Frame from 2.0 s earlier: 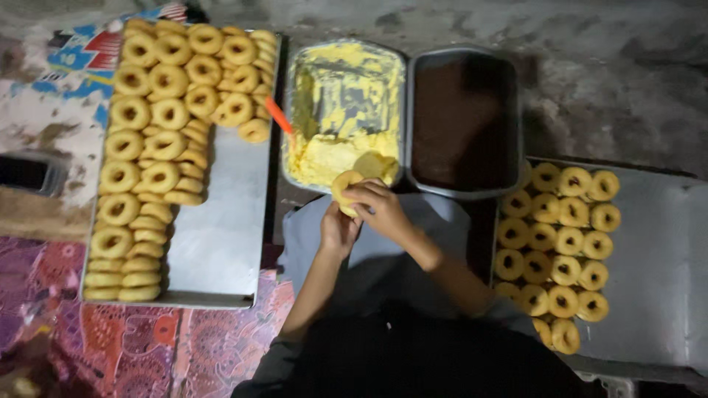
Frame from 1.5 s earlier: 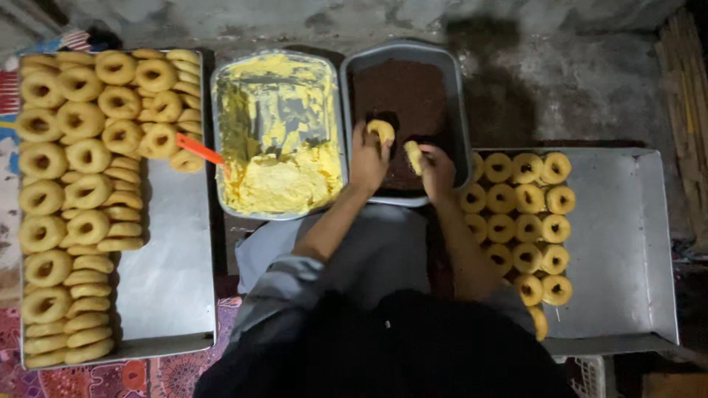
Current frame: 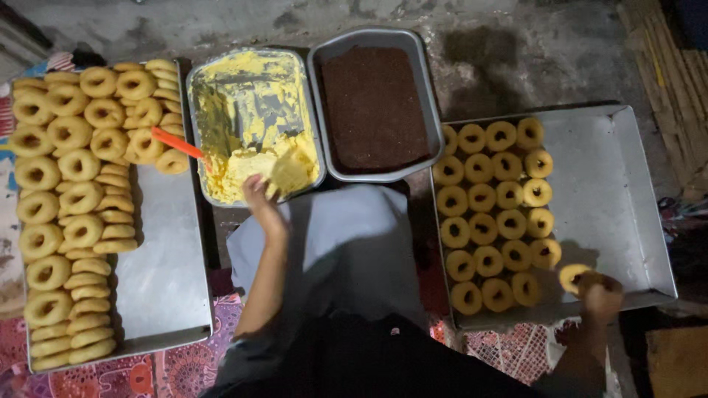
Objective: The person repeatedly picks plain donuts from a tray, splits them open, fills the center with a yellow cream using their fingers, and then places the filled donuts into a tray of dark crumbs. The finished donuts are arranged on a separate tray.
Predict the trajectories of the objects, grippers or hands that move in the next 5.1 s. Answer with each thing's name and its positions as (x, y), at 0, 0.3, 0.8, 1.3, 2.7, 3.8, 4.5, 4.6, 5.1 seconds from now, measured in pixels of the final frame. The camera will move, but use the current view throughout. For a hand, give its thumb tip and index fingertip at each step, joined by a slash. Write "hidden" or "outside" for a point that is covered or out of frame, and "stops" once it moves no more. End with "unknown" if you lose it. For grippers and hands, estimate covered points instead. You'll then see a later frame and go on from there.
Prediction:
golden ring donut: (576, 277) (554, 293) stops
golden ring donut: (46, 307) (46, 307) (46, 307) (40, 295) (299, 176) (258, 198) (234, 208) (242, 197) (269, 201)
golden ring donut: (48, 273) (48, 273) (48, 273) (48, 273) (220, 237) (258, 213) (243, 228) (246, 228) (255, 223)
left hand: (261, 184)/(259, 179) (183, 271)/(180, 270) (63, 341)/(59, 355) (27, 300)/outside (221, 241)/(223, 239) (241, 221)/(252, 204) (222, 235)/(237, 216) (226, 236)/(238, 218) (241, 237)/(249, 219)
right hand: (596, 268)/(605, 266) (551, 275)/(550, 272) (561, 264)/(584, 256) (498, 227)/(509, 218) (299, 193)/(291, 188) (268, 212)/(258, 200) (241, 222)/(231, 213) (242, 217)/(232, 207) (268, 206)/(262, 195)

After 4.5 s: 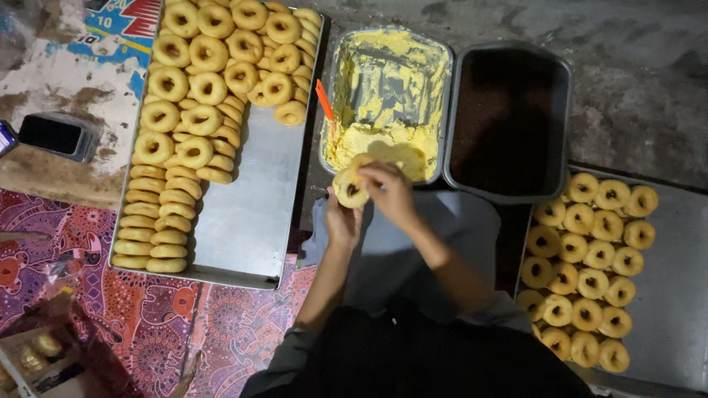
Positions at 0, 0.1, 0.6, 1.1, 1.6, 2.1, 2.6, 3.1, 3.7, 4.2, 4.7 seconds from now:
golden ring donut: (362, 168) (373, 161) (395, 173) (413, 190) (417, 184) (409, 193) (433, 194) (521, 149) (519, 128) (604, 211) (696, 286)
golden ring donut: (351, 189) (354, 192) (377, 196) (384, 206) (404, 234) (413, 251) (456, 221) (528, 109) (555, 122) (648, 207) outside
left hand: (331, 189)/(347, 176) (334, 191)/(348, 178) (356, 196)/(365, 183) (360, 199)/(368, 183) (374, 214)/(388, 201) (379, 222)/(395, 212) (410, 208)/(425, 200) (489, 135)/(486, 130) (482, 141)/(495, 137) (503, 154)/(494, 143) (297, 187)/(285, 176)
right hand: (366, 183)/(361, 172) (369, 179)/(365, 166) (397, 178)/(395, 165) (411, 206)/(409, 190) (413, 200)/(413, 185) (409, 216)/(404, 202) (447, 207)/(444, 194) (531, 151)/(530, 144) (529, 143)/(529, 130) (609, 213)/(602, 202) (700, 280)/(701, 273)

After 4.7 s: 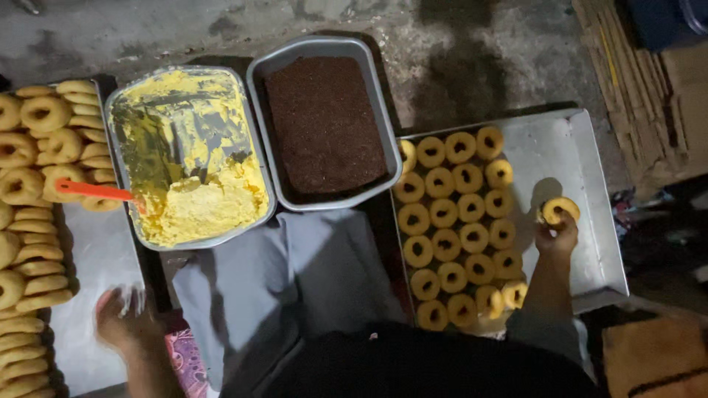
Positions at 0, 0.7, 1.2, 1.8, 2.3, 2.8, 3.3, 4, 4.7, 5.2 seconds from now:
golden ring donut: (560, 211) (510, 145) (509, 156) stops
golden ring donut: outside outside outside outside (106, 280) (249, 293) (230, 285) (232, 264) stops
golden ring donut: (4, 287) (4, 287) (4, 287) (3, 306) (105, 289) (246, 303) (242, 221) (199, 241) (171, 300) (170, 281)
left hand: (142, 294)/(120, 290) (99, 390)/(81, 393) (49, 374)/(25, 376) outside (93, 294)/(60, 307) (210, 308)/(211, 303) (181, 307)/(205, 288) (188, 288)/(208, 265) (189, 285)/(205, 263) (190, 291)/(205, 269)
right hand: (558, 207)/(559, 198) (518, 140)/(529, 135) (501, 158)/(514, 148) (426, 223)/(435, 213) (289, 266)/(290, 251) (247, 306)/(250, 289) (253, 237)/(239, 235) (212, 253)/(196, 250) (204, 288)/(186, 286) (200, 282)/(180, 280)

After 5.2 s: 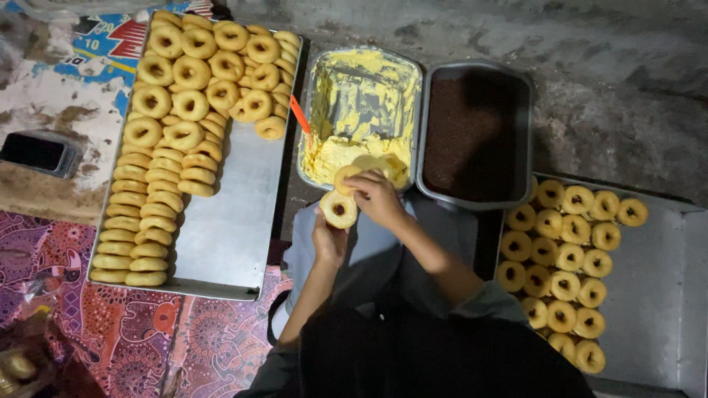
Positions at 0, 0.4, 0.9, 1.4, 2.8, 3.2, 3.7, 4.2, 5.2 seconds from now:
golden ring donut: (338, 209) (391, 193) (456, 142) (466, 147) hidden hidden hidden hidden hidden
golden ring donut: (350, 179) (433, 165) (480, 165) (471, 139) (658, 217) (654, 218) (648, 214) stops
golden ring donut: (196, 188) (196, 188) (196, 188) (196, 188) (196, 188) (186, 179) (293, 206) (377, 255) (340, 176)
golden ring donut: (198, 176) (198, 176) (198, 176) (198, 176) (198, 176) (198, 176) (281, 214) (357, 251) (310, 224)
left hand: (317, 209)/(334, 197) (372, 191)/(387, 185) (454, 148)/(450, 136) (443, 153)/(455, 149) (217, 242)/(211, 243) (207, 181)/(168, 179) (285, 214)/(263, 213) (335, 234)/(355, 233) (286, 218)/(303, 213)
right hand: (352, 197)/(342, 186) (433, 179)/(431, 167) (497, 167)/(492, 160) (476, 152)/(480, 140) (666, 207)/(671, 214) (668, 221)/(689, 233) (391, 221)/(389, 203) (374, 252)/(377, 234) (336, 198)/(329, 189)

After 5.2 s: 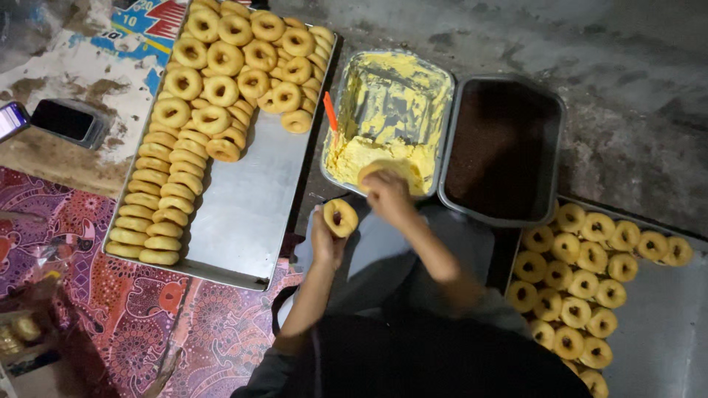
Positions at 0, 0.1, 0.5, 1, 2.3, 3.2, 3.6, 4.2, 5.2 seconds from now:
golden ring donut: (377, 174) (374, 171) (367, 172) (368, 172) (356, 196) (456, 201) (493, 160) (503, 173) (645, 257)
golden ring donut: (340, 218) (338, 214) (347, 209) (350, 207) (346, 203) (409, 191) (447, 187) (473, 135) (649, 259)
left hand: (317, 209)/(334, 206) (316, 206)/(334, 202) (327, 199)/(343, 195) (333, 201)/(348, 193) (338, 202)/(348, 190) (391, 191)/(403, 183) (436, 185)/(442, 185) (466, 144)/(467, 143) (461, 156)/(475, 144)
right hand: (371, 194)/(366, 185) (370, 180)/(365, 172) (365, 191)/(360, 183) (365, 187)/(360, 179) (366, 211)/(359, 202) (452, 215)/(447, 209) (488, 172)/(488, 159) (526, 170)/(522, 160) (672, 261)/(664, 248)

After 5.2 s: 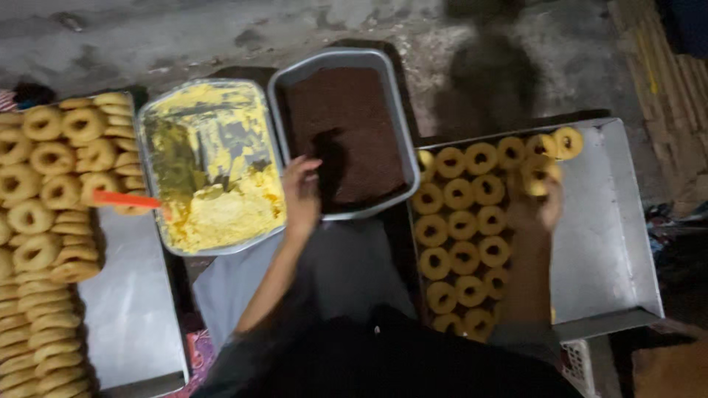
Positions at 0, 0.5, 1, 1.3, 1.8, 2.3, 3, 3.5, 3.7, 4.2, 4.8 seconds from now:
golden ring donut: (540, 175) (590, 162) (579, 149) stops
golden ring donut: (35, 251) (35, 251) (35, 251) (35, 251) (30, 258) outside (238, 306) (219, 273) (211, 240) (217, 250) (198, 300)
golden ring donut: outside outside outside outside outside outside (244, 306) (218, 298) (217, 295) (229, 279) (227, 288)
left hand: (310, 183)/(315, 166) (141, 323)/(140, 331) (124, 370)/(109, 382) (109, 335)/(87, 350) (30, 248)/(29, 268) outside (222, 299)/(226, 297) (192, 305)/(207, 288) (198, 305)/(207, 287) (202, 284)/(218, 271) (201, 285)/(225, 266)
right hand: (554, 179)/(544, 169) (601, 142)/(590, 131) (597, 136)/(603, 129) (511, 180)/(532, 175) (454, 205)/(477, 197) (417, 214)/(426, 204) (240, 318)/(239, 305) (230, 285)/(217, 274) (228, 254)/(213, 247) (231, 261)/(214, 255) (219, 301)/(204, 294)

